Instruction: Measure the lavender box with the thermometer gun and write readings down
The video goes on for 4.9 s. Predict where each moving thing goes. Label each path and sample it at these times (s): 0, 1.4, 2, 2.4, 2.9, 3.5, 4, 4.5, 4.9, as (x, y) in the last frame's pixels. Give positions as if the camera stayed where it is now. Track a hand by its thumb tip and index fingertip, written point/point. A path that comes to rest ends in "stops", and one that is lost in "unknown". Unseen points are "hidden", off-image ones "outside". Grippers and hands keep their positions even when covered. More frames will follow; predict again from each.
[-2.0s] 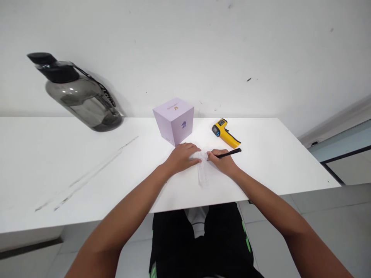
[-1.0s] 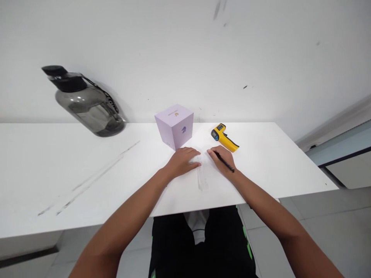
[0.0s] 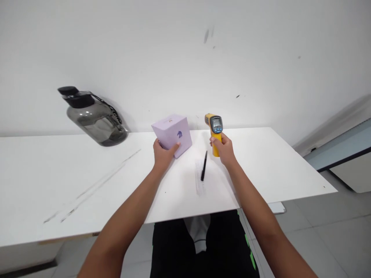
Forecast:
yellow and black thermometer gun: (215, 130) (199, 149) (199, 148) (199, 148) (215, 140) (215, 140) (214, 140) stops
right hand: (210, 141)/(210, 138) (193, 158)/(196, 157) (193, 158)/(195, 155) (193, 158)/(195, 156) (205, 146)/(210, 141) (203, 147)/(209, 143) (202, 149)/(208, 142) stops

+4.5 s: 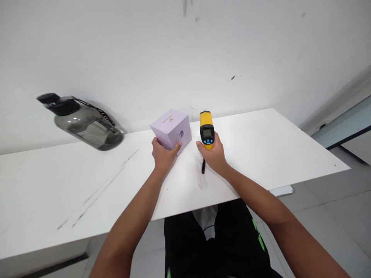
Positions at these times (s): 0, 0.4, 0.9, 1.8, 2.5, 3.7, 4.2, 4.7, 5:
yellow and black thermometer gun: (207, 130) (207, 130) (206, 132) (207, 130) (185, 150) (193, 150) stops
black pen: (203, 164) (203, 164) (203, 164) (203, 164) hidden (228, 159) (222, 157) stops
left hand: (180, 144)/(161, 137) (180, 144)/(160, 137) (180, 143)/(160, 138) (180, 144)/(160, 136) (200, 165)/(195, 150) (197, 159)/(187, 150) stops
right hand: (198, 142)/(204, 133) (199, 142)/(204, 133) (198, 143)/(203, 135) (199, 142)/(208, 130) (184, 157)/(185, 138) (208, 151)/(206, 160) (202, 159)/(208, 168) stops

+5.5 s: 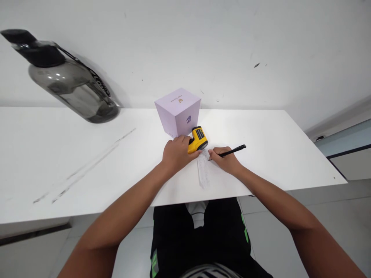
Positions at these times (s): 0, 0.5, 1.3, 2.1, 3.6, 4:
yellow and black thermometer gun: (198, 140) (198, 140) (203, 135) (214, 131) (218, 126) (225, 124)
black pen: (229, 152) (236, 150) (221, 146) (234, 132) stops
left hand: (200, 151)/(190, 141) (199, 151)/(190, 142) (203, 147)/(195, 134) (186, 132)/(159, 114) (186, 131)/(166, 120) (185, 131)/(162, 120)
right hand: (209, 150)/(213, 161) (216, 143)/(216, 154) (222, 139)/(223, 123) (210, 138)/(205, 132) (208, 136)/(213, 133) (213, 132)/(219, 131)

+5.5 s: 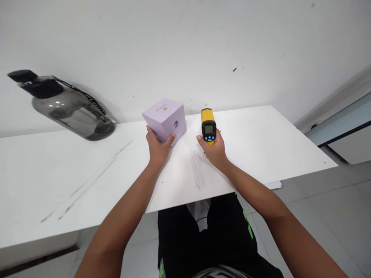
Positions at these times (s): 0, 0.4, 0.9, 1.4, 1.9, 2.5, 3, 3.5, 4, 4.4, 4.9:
left hand: (175, 136)/(150, 123) (171, 133)/(150, 122) (165, 130)/(158, 123) (163, 129)/(153, 130) (161, 130)/(158, 135) (159, 130)/(158, 135) stops

